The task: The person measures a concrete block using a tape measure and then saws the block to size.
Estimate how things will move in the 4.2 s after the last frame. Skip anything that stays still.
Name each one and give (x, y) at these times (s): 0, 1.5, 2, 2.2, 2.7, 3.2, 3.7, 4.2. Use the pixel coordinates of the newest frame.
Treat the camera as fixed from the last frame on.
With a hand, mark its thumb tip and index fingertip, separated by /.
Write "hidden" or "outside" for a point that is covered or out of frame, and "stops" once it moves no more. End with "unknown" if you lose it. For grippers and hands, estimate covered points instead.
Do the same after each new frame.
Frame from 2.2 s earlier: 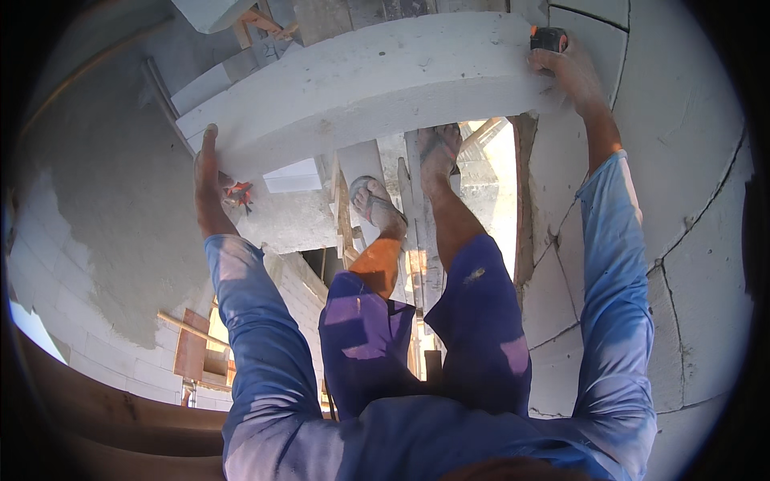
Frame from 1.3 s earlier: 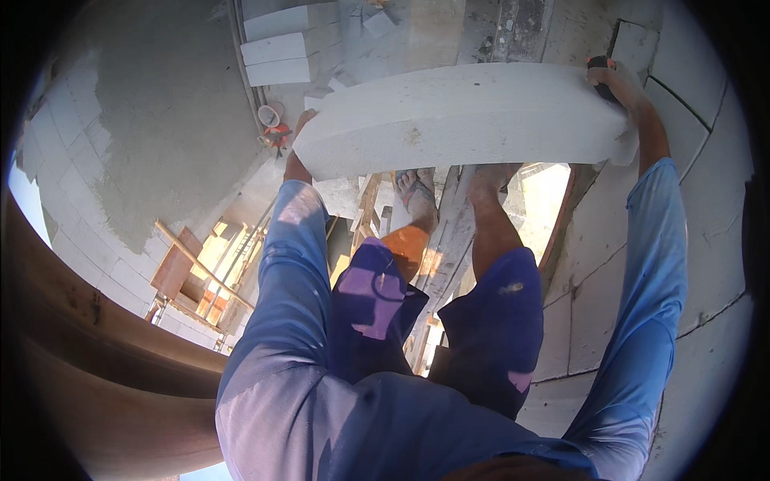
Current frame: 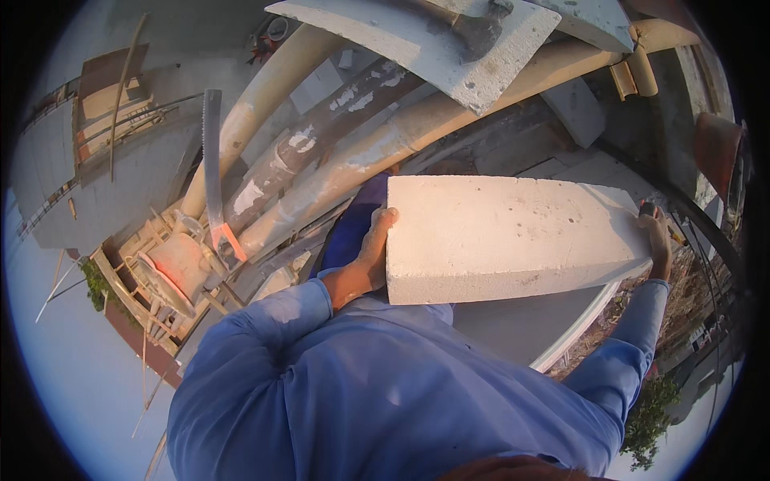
large white concrete block: (523, 236) (317, 123) (331, 132) (324, 130) (344, 127) stops
black and orange tape measure: (647, 213) (477, 243) (452, 240) (447, 248) (399, 276) (388, 268) (508, 263) (502, 238)
left hand: (393, 210)/(414, 209) (174, 71)/(209, 50) (213, 41)/(211, 28) (202, 90)/(194, 78) (407, 260)/(423, 234) (384, 247)/(395, 226) (319, 45)/(322, 43) (307, 29)/(313, 27)
right hand: (644, 219)/(643, 210) (457, 252)/(481, 232) (433, 251)/(459, 224) (422, 260)/(448, 232) (401, 312)/(412, 255) (381, 317)/(397, 253) (492, 286)/(514, 233) (484, 272)/(502, 226)

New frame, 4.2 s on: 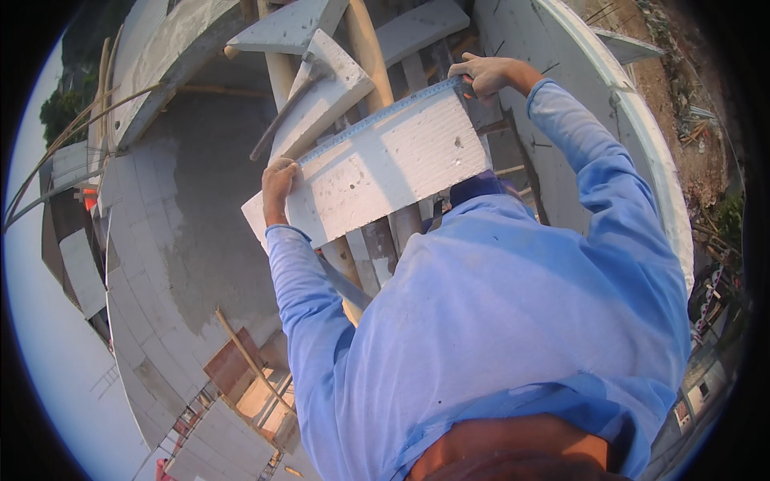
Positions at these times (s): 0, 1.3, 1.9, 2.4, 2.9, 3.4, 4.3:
black and orange tape measure: (469, 85) (462, 87) (467, 85) (470, 86) (473, 85) (507, 147) (504, 161)
left hand: (293, 165)/(295, 163) (275, 184)/(278, 184) (277, 185)/(280, 181) (276, 175)/(278, 171) (283, 184)/(285, 178) (309, 241)/(313, 242) (307, 243)/(309, 243)
right hand: (493, 103)/(462, 85) (489, 104)/(457, 83) (495, 103)/(461, 81) (499, 102)/(463, 79) (501, 96)/(465, 74) (536, 166)/(502, 142) (528, 182)/(497, 158)

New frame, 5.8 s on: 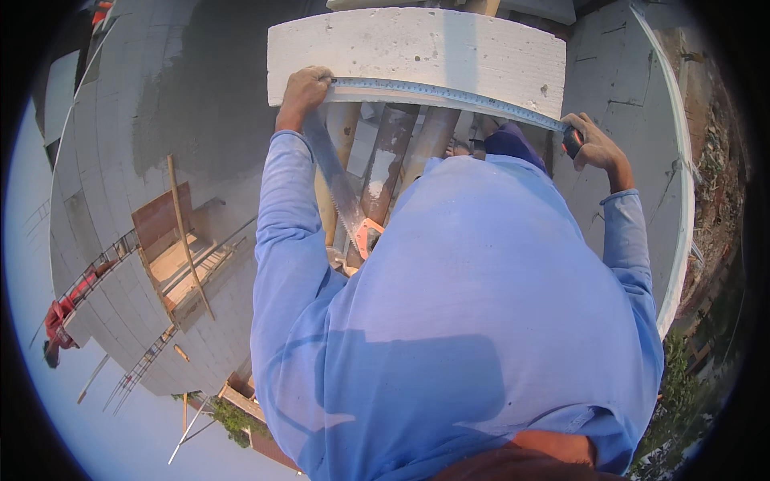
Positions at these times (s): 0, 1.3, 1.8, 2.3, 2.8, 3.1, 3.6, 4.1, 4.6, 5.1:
large white concrete block: (419, 60) (419, 60) (419, 60) (415, 64) (422, 52) (422, 50) (422, 51) (414, 61) (412, 47) (375, 100)
black and orange tape measure: (573, 141) (551, 3) outside outside stops
hand saw with orange handle: (337, 183) (337, 183) (337, 183) (337, 183) (340, 188) (323, 212) (253, 208) (271, 52) (276, 61) (266, 168)
left hand: (327, 80)/(330, 75) (408, 128)/(405, 113) (408, 180)/(403, 172) (325, 185)/(316, 186) (403, 245)/(389, 239) (369, 261)/(361, 263) (316, 234)/(306, 230) (261, 85)/(262, 80) (263, 85)/(262, 90) (269, 182)/(272, 181)
right hand: (584, 167)/(565, 128) (557, 36)/outside outside (570, 46)/(563, 53) (555, 44)/(546, 45) (556, 44)/(548, 46) (553, 49)/(545, 52) (532, 48)/(529, 58) (527, 43)/(549, 52) (465, 37)/(491, 35)

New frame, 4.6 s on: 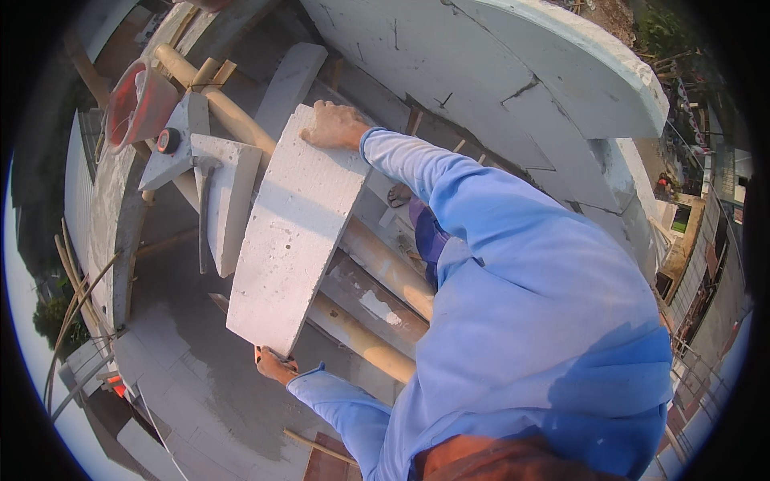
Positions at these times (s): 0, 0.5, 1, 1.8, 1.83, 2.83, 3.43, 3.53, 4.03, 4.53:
large white concrete block: (294, 222) (325, 272) (325, 278) (320, 271) (321, 273) (317, 261) stops
hand saw with orange handle: (247, 334) (319, 388) (332, 392) (285, 407) (287, 407) (329, 395) (283, 426) (299, 457) (334, 439) (376, 416)
left hand: (264, 347)/(268, 349) (341, 388)/(344, 385) (357, 392)/(357, 389) (376, 423)/(396, 417) (378, 422)/(396, 416) (410, 424)/(415, 415) (407, 422)/(412, 409) (411, 419)/(418, 406) (393, 381)/(397, 376) (446, 368)/(452, 373)
right hand: (305, 136)/(323, 112) (287, 190)/(294, 163) (274, 200)/(278, 174) (269, 199)/(255, 170) (270, 210)/(253, 182) (297, 317)/(271, 304) (295, 305)/(272, 298) (288, 305)/(266, 300) (286, 331)/(275, 325) (290, 330)/(282, 320)

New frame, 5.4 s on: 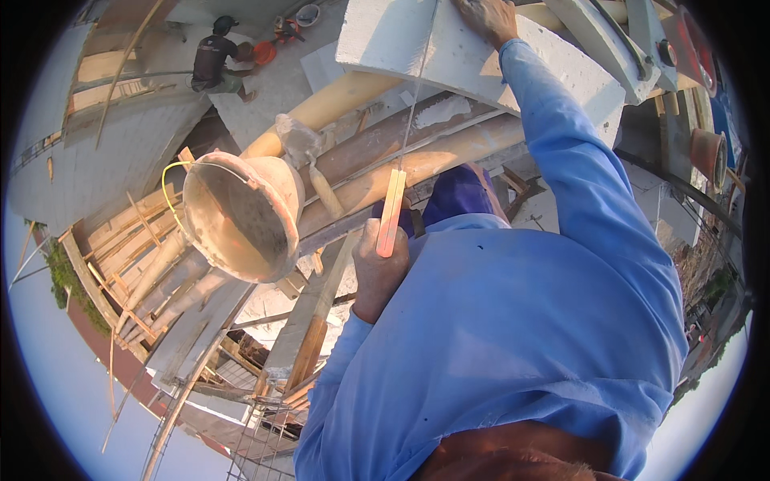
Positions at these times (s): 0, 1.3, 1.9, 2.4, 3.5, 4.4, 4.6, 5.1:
hand saw with orange handle: (409, 130) (399, 144) (404, 133) (411, 104) (419, 46) (399, 160) (419, 44) (413, 50)
left hand: (397, 210)/(393, 211) (385, 236)/(383, 236) (391, 230)/(388, 226) (401, 197)/(397, 194) (412, 115)/(405, 111) (391, 238)/(390, 219) (413, 90)/(406, 88) (410, 109)/(404, 107)

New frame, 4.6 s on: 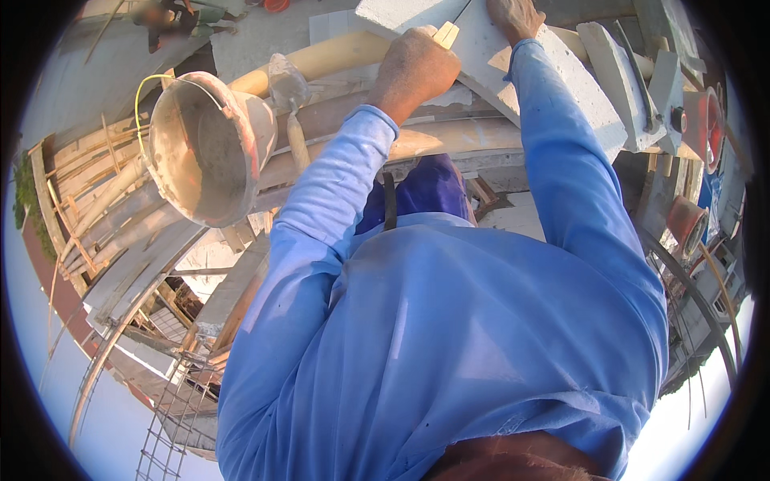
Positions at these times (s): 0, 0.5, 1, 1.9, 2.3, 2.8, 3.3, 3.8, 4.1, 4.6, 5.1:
hand saw with orange handle: (458, 19) (449, 24) (448, 27) (412, 92) (442, 50) (444, 48) (443, 46) (445, 38) (431, 40) (438, 36) (442, 36)
left hand: (435, 59)/(427, 55) (423, 77)/(417, 73) (415, 94)/(412, 90) (376, 182)/(375, 171) (406, 124)/(404, 118) (406, 121)/(404, 113) (409, 121)/(409, 115) (409, 114)/(405, 109) (401, 126)/(399, 120) (450, 96)/(454, 82) (436, 108)/(430, 100)

